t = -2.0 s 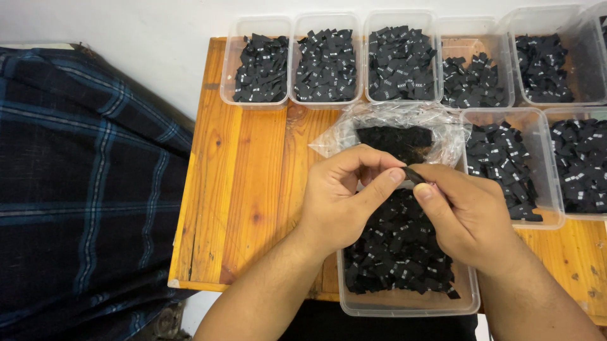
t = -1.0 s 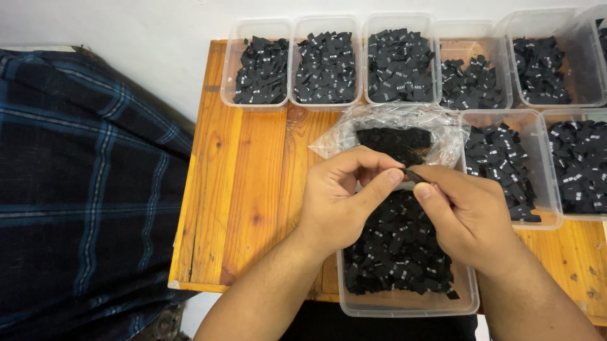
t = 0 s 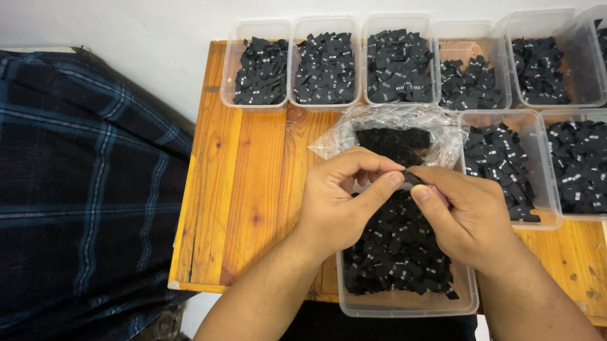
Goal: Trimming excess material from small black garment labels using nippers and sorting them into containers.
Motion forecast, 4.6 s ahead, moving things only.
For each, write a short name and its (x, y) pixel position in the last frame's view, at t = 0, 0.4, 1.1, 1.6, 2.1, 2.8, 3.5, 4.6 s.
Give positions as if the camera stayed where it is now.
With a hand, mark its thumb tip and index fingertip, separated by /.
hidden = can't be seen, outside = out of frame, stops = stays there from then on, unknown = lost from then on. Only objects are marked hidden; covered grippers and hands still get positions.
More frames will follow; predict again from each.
pink-handled thread nippers: (425, 185) (424, 185) (425, 184) (416, 174) (458, 189) (484, 173) (530, 166) (446, 194)
small black garment label: (403, 172) (402, 170) (402, 171) (393, 160) (414, 184) (429, 170) (464, 163) (409, 179)
left hand: (399, 174)/(399, 172) (396, 174)/(399, 169) (398, 174)/(400, 172) (388, 165)/(391, 162) (412, 189)/(404, 156) (382, 159)/(382, 149) (411, 183)/(413, 180) (407, 183)/(403, 173)
right hand: (422, 187)/(407, 179) (421, 187)/(407, 179) (420, 186)/(406, 178) (413, 177)/(402, 170) (426, 188)/(420, 179) (444, 171)/(444, 173) (487, 165)/(486, 162) (412, 190)/(410, 183)

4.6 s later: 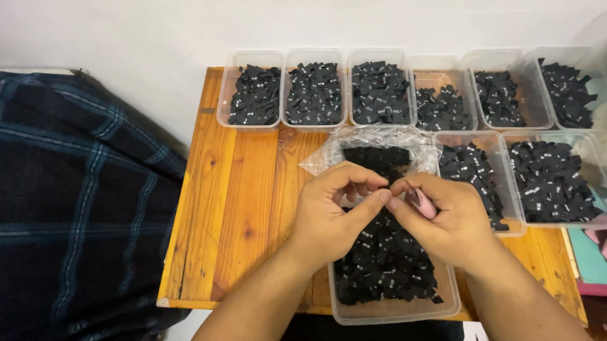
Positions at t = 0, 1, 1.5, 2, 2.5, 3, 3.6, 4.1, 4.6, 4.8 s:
pink-handled thread nippers: (422, 203) (438, 192) (437, 192) (429, 193) (413, 200) (413, 201) (414, 203) (413, 203) (433, 196) (435, 195)
left hand: (388, 193)/(384, 183) (393, 196)/(392, 193) (391, 190)/(390, 185) (382, 183)/(384, 175) (378, 185)/(382, 189) (380, 188)/(383, 193) (383, 189)/(384, 192) (381, 189)/(382, 191) (385, 190)/(394, 178) (392, 198)/(391, 171)
right hand: (393, 200)/(391, 193) (399, 193)/(400, 186) (398, 188)/(401, 181) (403, 195)/(402, 182) (407, 203)/(394, 192) (405, 205)/(391, 190) (403, 204)/(390, 194) (403, 201)/(397, 208) (404, 200)/(400, 188) (403, 194)/(402, 189)

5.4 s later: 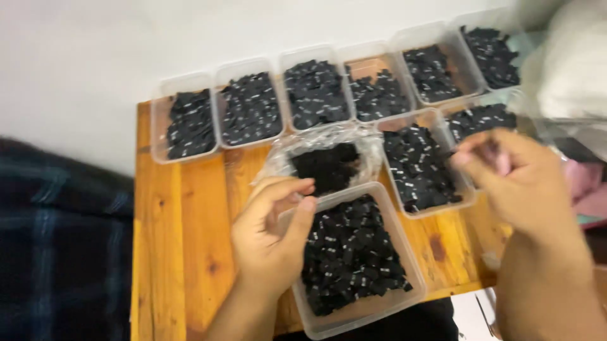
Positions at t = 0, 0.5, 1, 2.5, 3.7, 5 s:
pink-handled thread nippers: (500, 159) (559, 154) (508, 156) (317, 246) (376, 178) (372, 186)
small black garment label: (448, 154) (521, 151) hidden hidden hidden hidden
small black garment label: hidden hidden hidden hidden (338, 193) (322, 192)
left hand: (310, 198)/(310, 185) (305, 196)/(306, 184) (277, 181)/(274, 165) (258, 165)/(256, 155) (329, 199)/(332, 195) (321, 196)/(319, 197)
right hand: (458, 160)/(461, 158) (528, 153)/(527, 156) (482, 151)/(477, 127) (323, 246)/(320, 241) (343, 200)/(346, 195) (336, 195)/(336, 193)

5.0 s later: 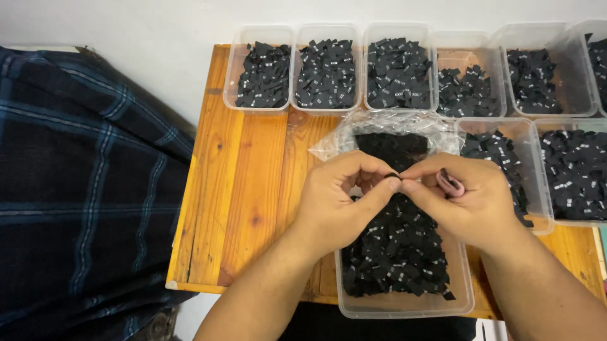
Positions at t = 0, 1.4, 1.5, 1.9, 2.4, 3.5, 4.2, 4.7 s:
pink-handled thread nippers: (450, 183) (412, 175) (412, 175) (411, 176) (410, 175) (437, 174) (448, 173) (450, 173)
left hand: (395, 179)/(393, 179) (383, 170)/(393, 169) (383, 170)/(393, 168) (385, 171)/(393, 168) (384, 171)/(394, 170) (382, 169)/(387, 160) (391, 177)/(398, 164) (390, 178)/(394, 151)

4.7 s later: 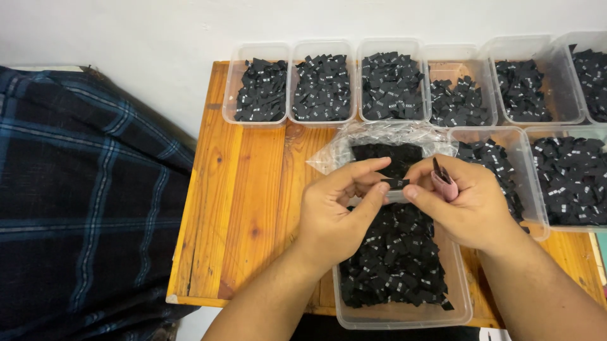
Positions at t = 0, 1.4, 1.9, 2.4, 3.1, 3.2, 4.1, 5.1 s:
pink-handled thread nippers: (444, 182) (374, 78) (415, 175) (374, 226) (401, 218) (417, 211) (429, 181) (443, 170)
small black garment label: hidden hidden hidden hidden hidden (370, 203) (380, 174) (383, 170)
right hand: (409, 189)/(410, 189) (358, 89)/(355, 60) (387, 176)/(383, 178) (377, 233)/(357, 219) (378, 226)/(370, 217) (375, 209)/(374, 203) (394, 180)/(390, 165) (401, 169)/(399, 171)

